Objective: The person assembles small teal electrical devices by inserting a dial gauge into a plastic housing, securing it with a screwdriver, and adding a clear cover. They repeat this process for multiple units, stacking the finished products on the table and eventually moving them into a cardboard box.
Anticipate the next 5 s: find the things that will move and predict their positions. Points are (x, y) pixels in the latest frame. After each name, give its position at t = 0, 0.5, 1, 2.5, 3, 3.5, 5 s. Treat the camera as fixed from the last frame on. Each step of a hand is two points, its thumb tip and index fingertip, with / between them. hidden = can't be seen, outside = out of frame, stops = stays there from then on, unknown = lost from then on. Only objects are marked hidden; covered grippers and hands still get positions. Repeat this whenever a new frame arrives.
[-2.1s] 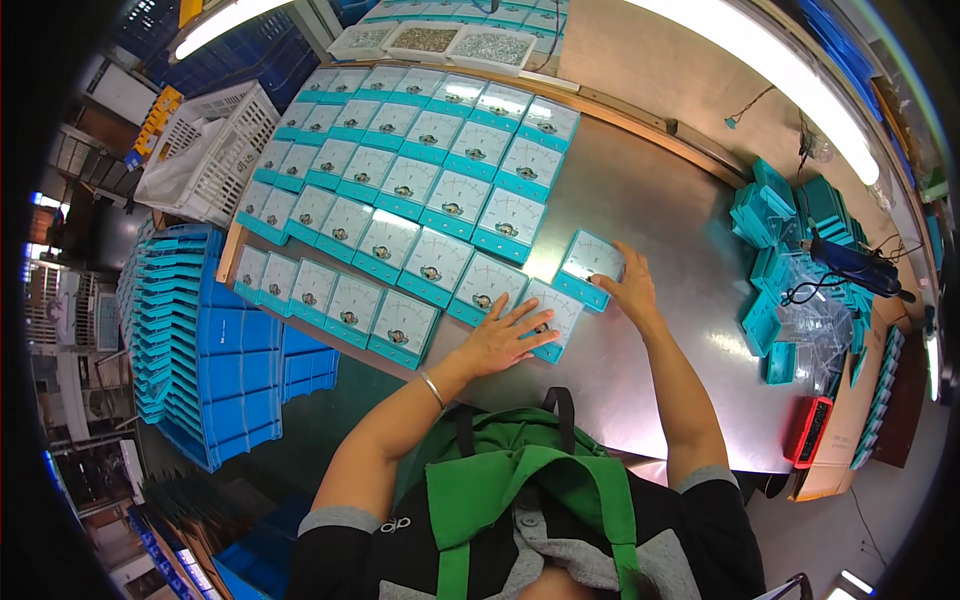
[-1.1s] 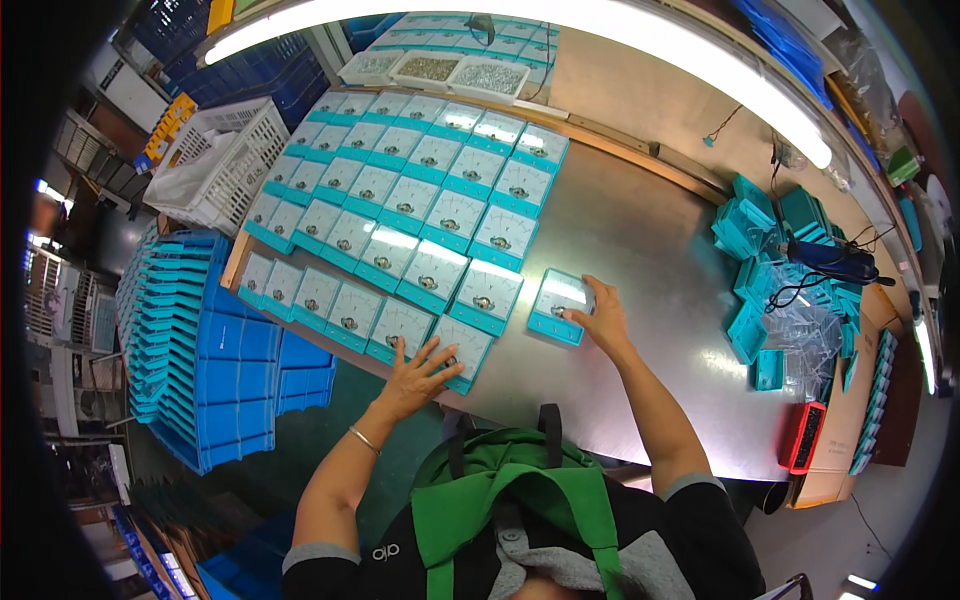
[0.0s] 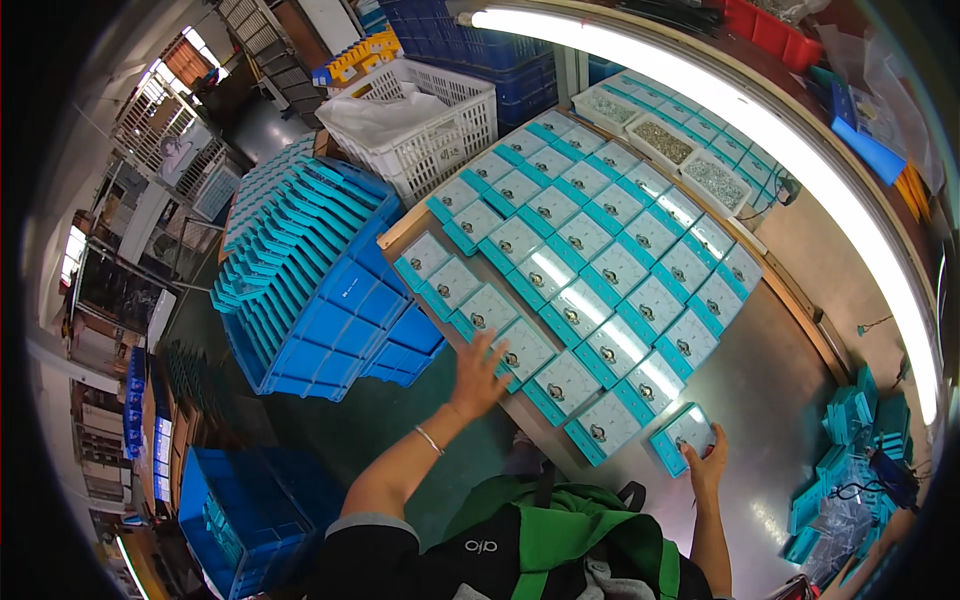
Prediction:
teal dial meter: (682, 439) (641, 427) (624, 438) (582, 393) (597, 402) (613, 419) (644, 441)
teal dial meter: (603, 427) (603, 427) (603, 427) (603, 427) (603, 427) (567, 391) (568, 386)
teal dial meter: (449, 286) (450, 288) (453, 284) (448, 259) (441, 254) stops
teal dial meter: (422, 261) (422, 261) (422, 261) (420, 230) stops
left hand: (509, 374)/(506, 343) (463, 307)/(455, 282) (476, 312)/(471, 282) (446, 244)/(428, 226) (475, 300)/(454, 281) (534, 441)/(562, 426) (557, 438)/(601, 431)
right hand: (680, 445)/(713, 422) (632, 478)/(669, 448) (616, 486)/(656, 461) (607, 448)/(647, 441) (598, 454)/(629, 446) (603, 450)/(624, 439) (614, 445)/(624, 438)

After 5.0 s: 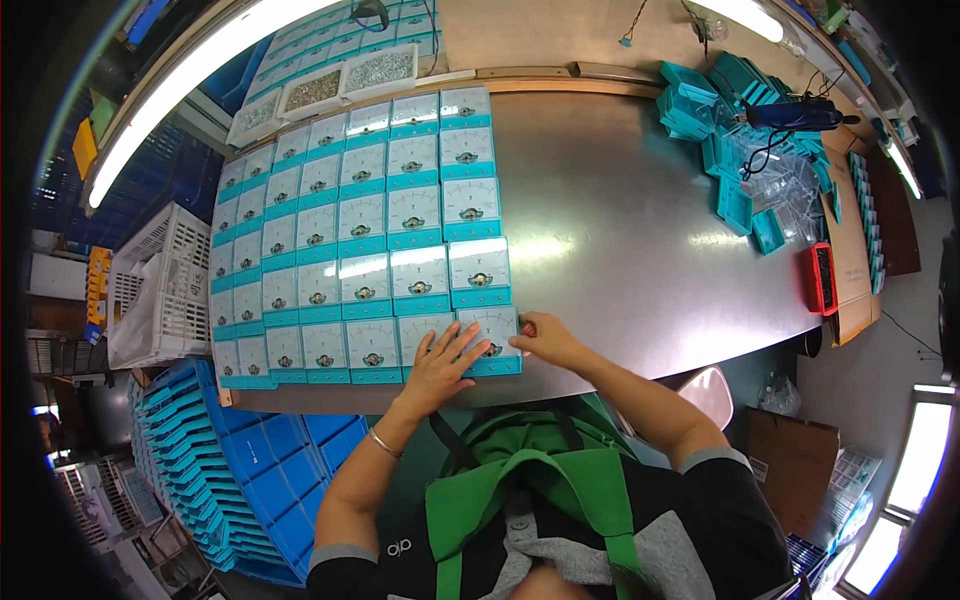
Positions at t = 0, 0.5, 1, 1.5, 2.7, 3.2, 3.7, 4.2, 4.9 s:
teal dial meter: (490, 340) (499, 337) (495, 358) (495, 368) hidden (819, 275) (819, 275) hidden hidden
teal dial gauge panel: hidden hidden hidden hidden (857, 210) (837, 198) (807, 201) (805, 214) (805, 214)
red-handled screwdriver: (528, 328) (525, 343) (557, 350) (580, 340) (811, 301) (839, 243) (848, 291) (851, 342) (881, 327)
left hand: (468, 384)/(487, 345) (469, 385)/(466, 342) (478, 369)/(479, 327) (475, 364)/(481, 324) (721, 298)/(731, 281) (797, 289)/(799, 276) (782, 299)/(783, 290) (813, 247)/(805, 227) (796, 202)/(788, 202)
right hand: (511, 341)/(517, 325) (513, 360)/(500, 328) (514, 352)/(507, 344) (536, 336)/(526, 316) (805, 297)/(804, 287) (826, 219)/(828, 212) (792, 226)/(792, 217) (848, 337)/(849, 331) (881, 319)/(878, 319)

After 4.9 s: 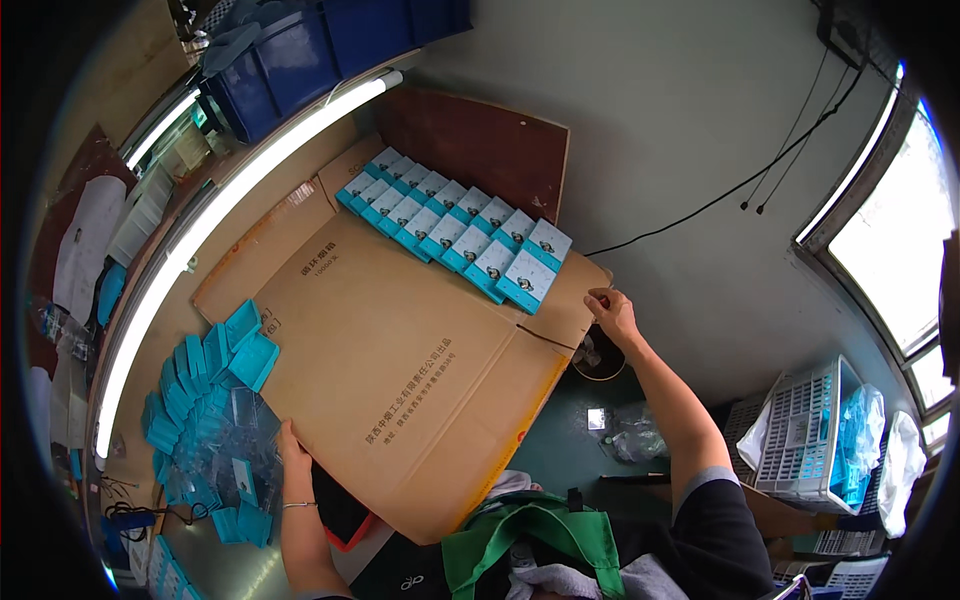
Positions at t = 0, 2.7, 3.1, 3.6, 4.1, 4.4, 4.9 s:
flattened cardboard sheet: (413, 352) outside outside outside outside outside hidden
red-handled screwdriver: (603, 301) (364, 523) (300, 542) (303, 507) (295, 501) (311, 531) (346, 586)
teal dial gauge panel: (547, 244) (370, 555) (311, 573) (301, 533) (289, 518) (283, 524) (283, 527)
left hand: (283, 415)/(290, 412) outside unknown
right hand: (586, 299)/(590, 294) (374, 543)/(380, 526) (311, 562)/(315, 546) (304, 528)/(315, 510) (295, 516)/(286, 494) (299, 529)/(282, 517) (352, 589)/(337, 590)

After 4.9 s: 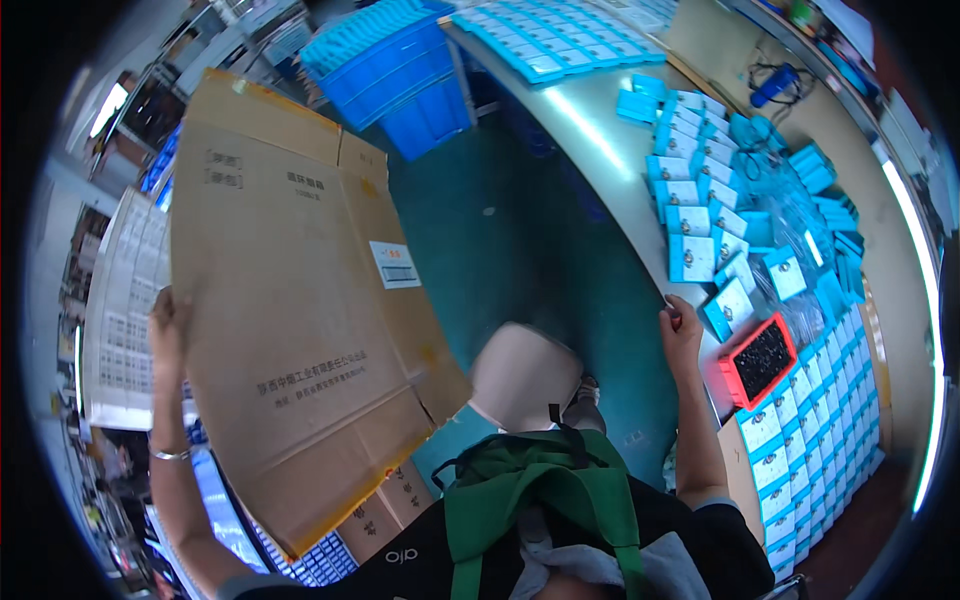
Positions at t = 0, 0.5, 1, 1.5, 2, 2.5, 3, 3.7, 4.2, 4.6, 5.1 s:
flattened cardboard sheet: (300, 300) (255, 373) (355, 439) (362, 487) (398, 445) (398, 445) (398, 445) hidden hidden hidden hidden
red-handled screwdriver: (672, 313) (622, 342) (581, 368) (597, 386) (612, 402) (677, 413) (685, 391) (582, 238) (595, 272) (589, 255) (579, 242)
beige stool: (525, 378) (525, 378) (525, 378) (513, 381) (525, 379) (525, 379) (506, 369) (483, 357) (495, 350) hidden hidden
left hand: (179, 293)/(180, 284) (196, 395)/(191, 384) (378, 482)/(374, 478) (365, 547)/(356, 544) (404, 482)/(389, 475) (521, 380)/(520, 364) (496, 372)/(490, 357) (477, 334)/(469, 335) (496, 348)/(498, 361) (493, 303)/(490, 313) (475, 262)/(474, 262)
right hand: (664, 316)/(669, 298) (618, 345)/(616, 327) (571, 374)/(567, 357) (549, 383)/(544, 366) (602, 410)/(600, 392) (665, 414)/(662, 402) (673, 387)/(669, 377) (568, 241)/(565, 236) (579, 272)/(579, 270) (574, 252)/(575, 247) (571, 240)/(580, 233)

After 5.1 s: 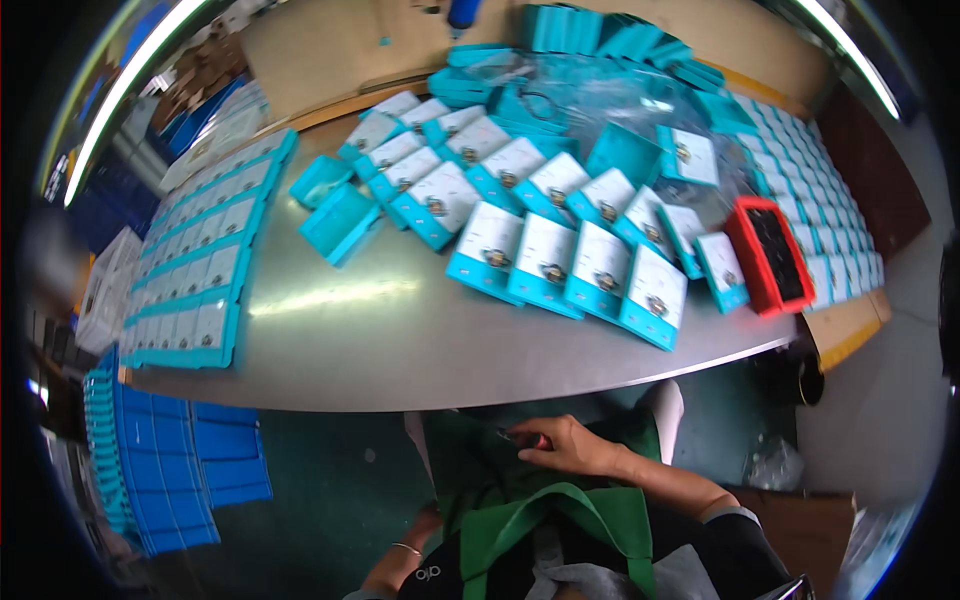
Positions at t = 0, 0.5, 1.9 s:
red-handled screwdriver: (533, 441) (723, 219) hidden
left hand: (446, 507)/(443, 504) (535, 414)/(551, 397) (577, 330)/(589, 318)
right hand: (527, 455)/(516, 430) (707, 221)/(706, 212) (712, 197)/(709, 121)

